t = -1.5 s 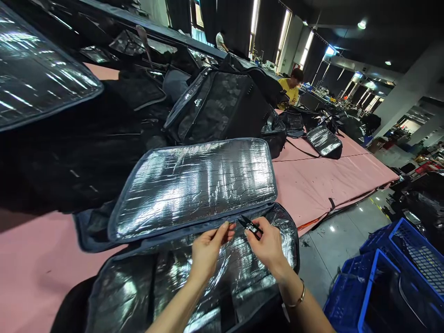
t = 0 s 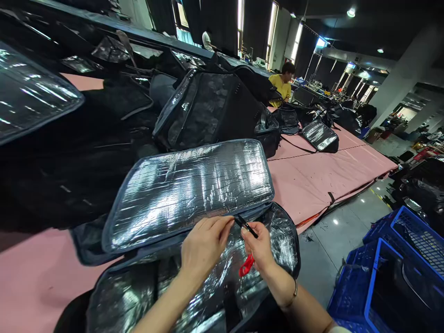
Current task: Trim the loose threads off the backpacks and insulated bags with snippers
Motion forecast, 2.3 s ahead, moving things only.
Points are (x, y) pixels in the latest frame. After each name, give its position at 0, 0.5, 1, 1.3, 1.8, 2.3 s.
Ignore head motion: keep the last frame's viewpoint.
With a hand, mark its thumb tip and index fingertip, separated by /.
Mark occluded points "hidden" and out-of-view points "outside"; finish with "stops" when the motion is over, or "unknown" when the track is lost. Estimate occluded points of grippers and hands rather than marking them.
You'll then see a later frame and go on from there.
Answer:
black thread snippers with red ribbon: (247, 227) (248, 227) (246, 229) (244, 229) (243, 226) (242, 213)
left hand: (232, 225)/(233, 225) (230, 220)/(232, 223) (231, 220)/(229, 225) (228, 219)/(228, 221) (229, 221)/(229, 222) (224, 218)/(224, 219)
right hand: (244, 229)/(246, 229) (243, 230)/(246, 226) (245, 231)/(244, 227) (240, 234)/(242, 229) (240, 229)/(241, 227) (244, 214)/(244, 210)

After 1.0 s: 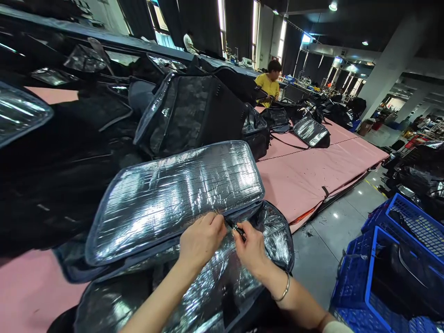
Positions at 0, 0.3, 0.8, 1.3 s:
black thread snippers with red ribbon: (237, 229) (235, 230) (233, 227) (232, 214)
right hand: (236, 232)/(235, 228) (231, 235)/(233, 230) (231, 230)/(232, 228) (235, 215)/(234, 211)

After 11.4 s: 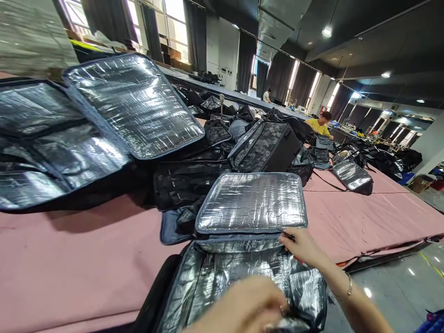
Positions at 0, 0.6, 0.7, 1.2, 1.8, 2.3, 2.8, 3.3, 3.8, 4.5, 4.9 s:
black insulated bag with silver foil lining: (250, 245) (247, 246) (248, 247) (249, 250) (247, 242) (246, 239) (243, 241) (244, 239) (243, 236) (246, 243) (247, 246)
black thread snippers with red ribbon: (288, 237) (268, 234) (273, 235) (281, 243) (272, 240) (274, 244) (268, 251) (270, 245) (279, 231) (275, 229) (276, 225)
left hand: (257, 287)/(267, 292) (206, 226)/(199, 234) (205, 231)/(199, 238) (201, 254)/(193, 256) (247, 251)/(241, 247) (261, 234)/(255, 241) (259, 239)/(255, 246) (259, 239)/(254, 244) (260, 237)/(257, 238) (254, 235)/(254, 233) (254, 226)/(252, 232)
right hand: (282, 237)/(286, 247) (262, 236)/(258, 241) (265, 238)/(261, 243) (271, 239)/(271, 252) (261, 239)/(258, 244) (272, 248)/(269, 245) (266, 253)/(268, 247) (265, 247)/(266, 249) (276, 236)/(278, 228) (270, 233)/(274, 235) (272, 228)/(276, 224)

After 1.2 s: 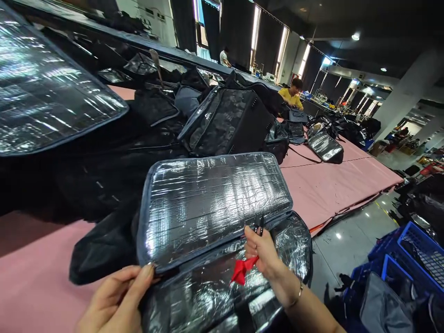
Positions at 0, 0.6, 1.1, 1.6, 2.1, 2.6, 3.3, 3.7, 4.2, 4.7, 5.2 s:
black insulated bag with silver foil lining: (222, 245) (219, 236) (218, 234) (215, 236) (215, 234) (213, 231) (219, 237) (221, 238) (223, 238) (221, 235) (223, 239)
black thread snippers with red ribbon: (259, 228) (249, 227) (252, 230) (246, 239) (248, 232) (257, 216) (252, 214) (253, 210) (246, 216) (248, 219) (235, 224)
left hand: (152, 270)/(143, 272) (219, 248)/(213, 243) (235, 225)/(230, 232) (234, 230)/(231, 237) (234, 230)/(230, 235) (234, 228)/(232, 228) (227, 227)/(227, 224) (226, 217)/(226, 223) (224, 217)/(226, 224) (228, 218)/(225, 225) (133, 241)/(130, 244)
right hand: (246, 229)/(250, 240) (235, 230)/(234, 235) (250, 235)/(247, 233) (244, 241)/(246, 235) (243, 236)/(244, 237) (254, 222)/(255, 213) (247, 220)/(252, 221) (249, 214)/(253, 209) (253, 214)/(250, 213) (247, 225)/(243, 220) (239, 225)/(228, 224)

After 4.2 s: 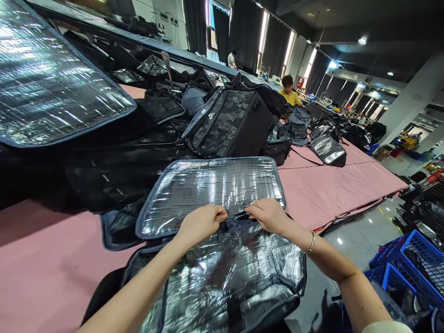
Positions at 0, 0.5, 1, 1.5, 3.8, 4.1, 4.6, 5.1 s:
black insulated bag with silver foil lining: (219, 236) (217, 233) (219, 238) (217, 237) (239, 191) (239, 192) (244, 192) (248, 193)
black thread snippers with red ribbon: (243, 215) (245, 218) (232, 223) (220, 228) (297, 206) (298, 206) (300, 185) (313, 178)
left hand: (221, 215)/(222, 222) (225, 216)/(222, 223) (130, 234)/(128, 237) (134, 238)/(138, 237) (293, 172)/(284, 174) (291, 173)/(283, 175) (293, 172)/(285, 176) (290, 156)/(286, 157)
right hand: (250, 214)/(247, 212) (243, 224)/(240, 218) (236, 223)/(225, 222) (224, 227)/(213, 227) (285, 208)/(290, 209) (288, 206)/(290, 205) (303, 188)/(302, 185) (310, 179)/(308, 176)

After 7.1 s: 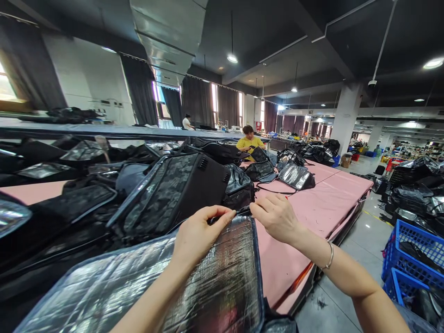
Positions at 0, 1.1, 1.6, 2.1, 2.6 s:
black insulated bag with silver foil lining: (170, 287) (180, 281) (183, 275) (205, 272) (203, 275)
black thread snippers with red ribbon: (246, 212) (266, 213) (276, 227) (241, 272) (249, 263)
left hand: (233, 213)/(231, 216) (227, 236)/(238, 233) (229, 218)/(227, 219) (238, 215)/(227, 217) (245, 226)/(234, 242)
right hand: (254, 208)/(256, 214) (257, 226)/(262, 226) (260, 238)/(263, 230) (250, 258)/(242, 251) (246, 259)/(245, 250)

